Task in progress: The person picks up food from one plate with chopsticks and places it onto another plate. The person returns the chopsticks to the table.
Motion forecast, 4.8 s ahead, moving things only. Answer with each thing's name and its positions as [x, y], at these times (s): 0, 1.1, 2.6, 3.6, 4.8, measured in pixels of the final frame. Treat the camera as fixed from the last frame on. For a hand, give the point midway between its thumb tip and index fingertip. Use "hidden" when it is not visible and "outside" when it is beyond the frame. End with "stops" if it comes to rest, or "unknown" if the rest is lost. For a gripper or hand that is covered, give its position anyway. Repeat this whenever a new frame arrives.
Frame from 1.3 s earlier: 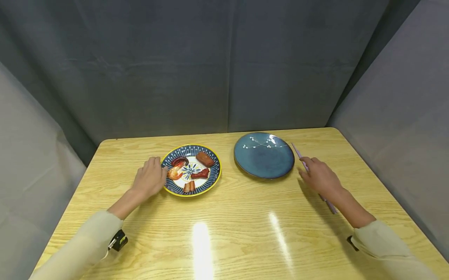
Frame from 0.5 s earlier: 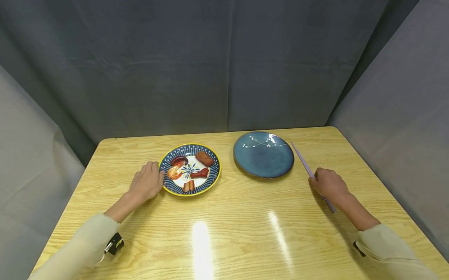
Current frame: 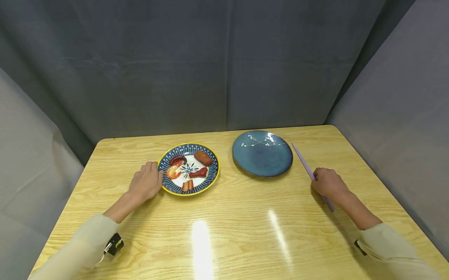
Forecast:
pair of purple chopsticks: [311, 175] [311, 174] [287, 172] [261, 164] [253, 159]
right hand: [318, 180] [320, 181] [290, 170] [263, 167] [254, 153]

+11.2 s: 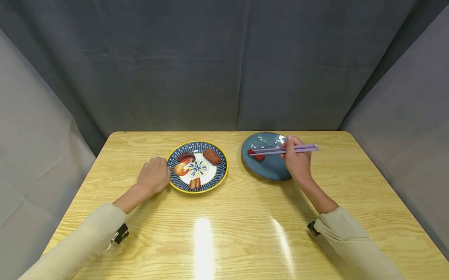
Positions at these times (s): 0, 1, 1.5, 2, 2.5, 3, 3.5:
pair of purple chopsticks: [284, 150] [280, 145] [262, 146] [252, 146] [243, 148] [242, 149] [246, 147]
right hand: [289, 142] [283, 137] [267, 139] [259, 139] [249, 141] [249, 140] [255, 138]

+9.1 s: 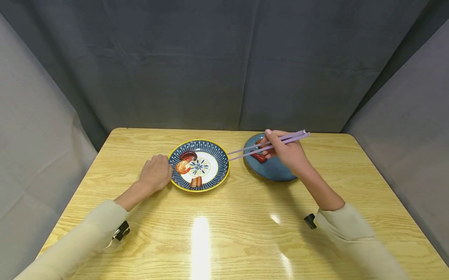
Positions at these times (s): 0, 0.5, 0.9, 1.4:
pair of purple chopsticks: [269, 145] [252, 149] [237, 156] [227, 160]
right hand: [269, 138] [251, 143] [237, 150] [226, 156]

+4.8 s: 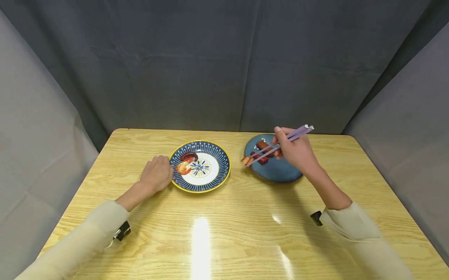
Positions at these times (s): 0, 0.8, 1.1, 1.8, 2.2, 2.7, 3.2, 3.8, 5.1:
pair of purple chopsticks: [279, 145] [292, 151] [296, 151] [298, 152] [298, 152] [297, 145] [283, 143] [259, 142] [222, 146]
striped pork belly piece: [247, 161] [263, 167] [266, 168] stops
right hand: [279, 137] [293, 143] [296, 143] [298, 144] [298, 145] [296, 140] [281, 137] [258, 136] [224, 138]

